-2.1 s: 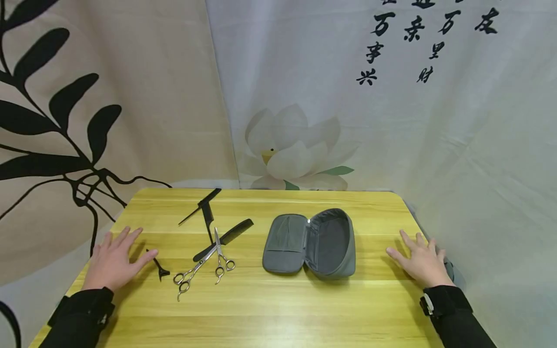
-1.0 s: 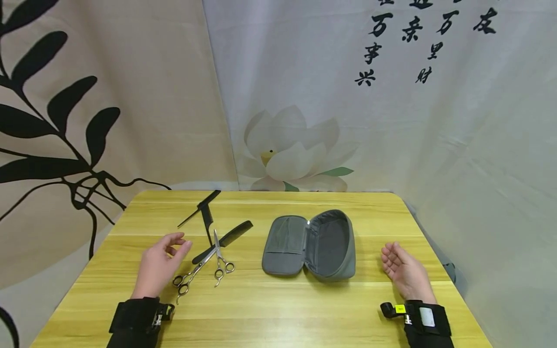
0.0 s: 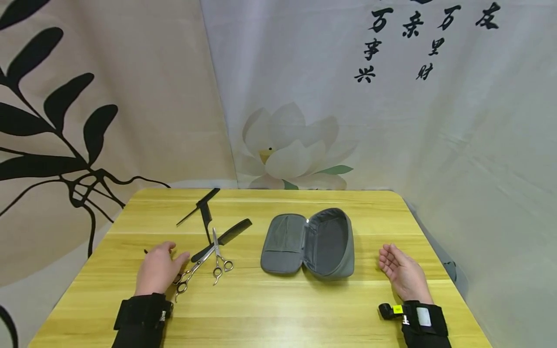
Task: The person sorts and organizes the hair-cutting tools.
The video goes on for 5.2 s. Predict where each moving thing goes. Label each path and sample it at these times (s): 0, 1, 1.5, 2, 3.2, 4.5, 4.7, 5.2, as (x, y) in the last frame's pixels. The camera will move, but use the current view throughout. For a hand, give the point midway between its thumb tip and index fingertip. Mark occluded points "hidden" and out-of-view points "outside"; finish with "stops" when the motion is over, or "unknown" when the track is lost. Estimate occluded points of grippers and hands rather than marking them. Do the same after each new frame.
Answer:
black hair sectioning clip: (146, 252) (134, 255) (125, 261) (141, 247) (193, 227) (254, 235) (260, 235) (276, 234)
left hand: (179, 250) (149, 259) (146, 265) (147, 260) (192, 236) (244, 244) (249, 245) (263, 246)
right hand: (383, 244) (383, 244) (383, 244) (383, 244) (382, 240) (372, 235) (367, 235) (353, 239)

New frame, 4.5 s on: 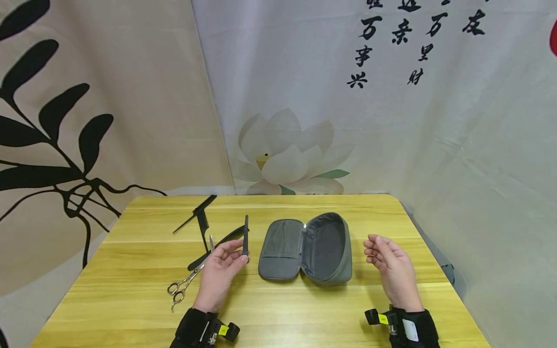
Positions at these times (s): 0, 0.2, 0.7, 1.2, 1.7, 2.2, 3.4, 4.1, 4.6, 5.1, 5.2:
black hair sectioning clip: (245, 237) (251, 237) (265, 237) (282, 242) (300, 255) (309, 257) (323, 252) (357, 217) (334, 222) (330, 230) (330, 231)
left hand: (241, 250) (246, 251) (260, 252) (276, 257) (294, 270) (303, 276) (276, 268) stops
right hand: (369, 238) (364, 238) (349, 242) (324, 249) (305, 259) (300, 271) (312, 263) (347, 230) (337, 237) (337, 240) (336, 242)

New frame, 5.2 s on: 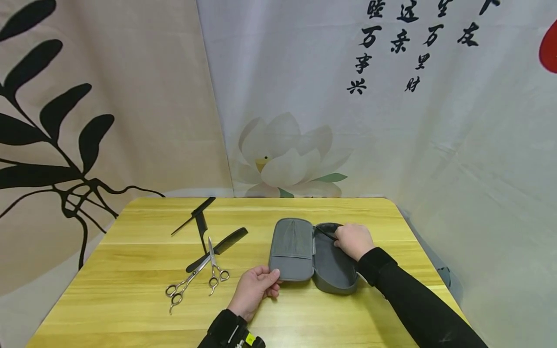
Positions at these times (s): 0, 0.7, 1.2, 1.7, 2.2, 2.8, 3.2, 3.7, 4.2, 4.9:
black tail comb: (194, 214) (194, 214) (194, 214) (194, 214) (194, 214) (194, 214) (194, 214) (194, 214) (195, 215) (179, 214)
left hand: (275, 272) (275, 268) (271, 265) (268, 265) (267, 267) (266, 267) (258, 262) (194, 233) (176, 231) (164, 234)
right hand: (335, 244) (335, 250) (333, 237) (339, 237) (346, 236) (351, 240) (353, 243) stops

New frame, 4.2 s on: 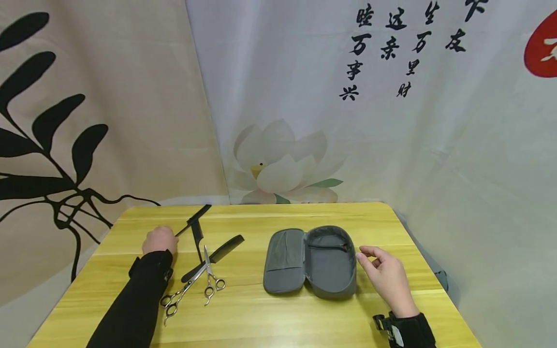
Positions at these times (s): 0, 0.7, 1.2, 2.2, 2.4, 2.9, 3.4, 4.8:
black tail comb: (191, 222) (174, 221) (168, 215) (178, 222) (180, 220) (197, 215) (222, 219) (287, 243)
left hand: (171, 239) (159, 242) (158, 240) (187, 244) (190, 244) (203, 244) (223, 247) (276, 274)
right hand: (355, 252) (352, 251) (350, 250) (357, 251) (356, 251) (355, 252) (356, 251) (333, 257)

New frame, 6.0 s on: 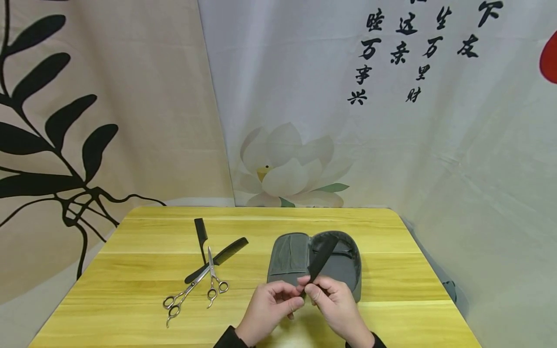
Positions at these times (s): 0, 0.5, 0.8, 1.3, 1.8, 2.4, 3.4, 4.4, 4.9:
black tail comb: (315, 273) (320, 268) (323, 265) (334, 259) (342, 259) (346, 257) (342, 259) (340, 260) (338, 268)
left hand: (300, 298) (284, 281) (275, 275) (270, 272) (271, 275) (279, 286) stops
right hand: (303, 291) (306, 282) (309, 281) (321, 273) (329, 270) (343, 267) (342, 268) (339, 268) (339, 274)

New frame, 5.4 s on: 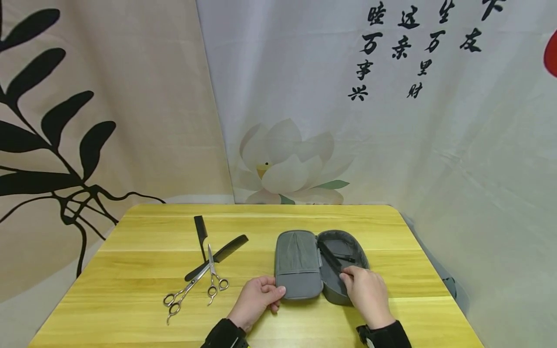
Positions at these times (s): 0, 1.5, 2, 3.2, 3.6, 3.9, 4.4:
left hand: (282, 286) (282, 286) (280, 284) (274, 278) (249, 262) (206, 252) (198, 255)
right hand: (339, 273) (338, 284) (339, 278) (341, 270) (342, 267) (342, 266) (346, 261)

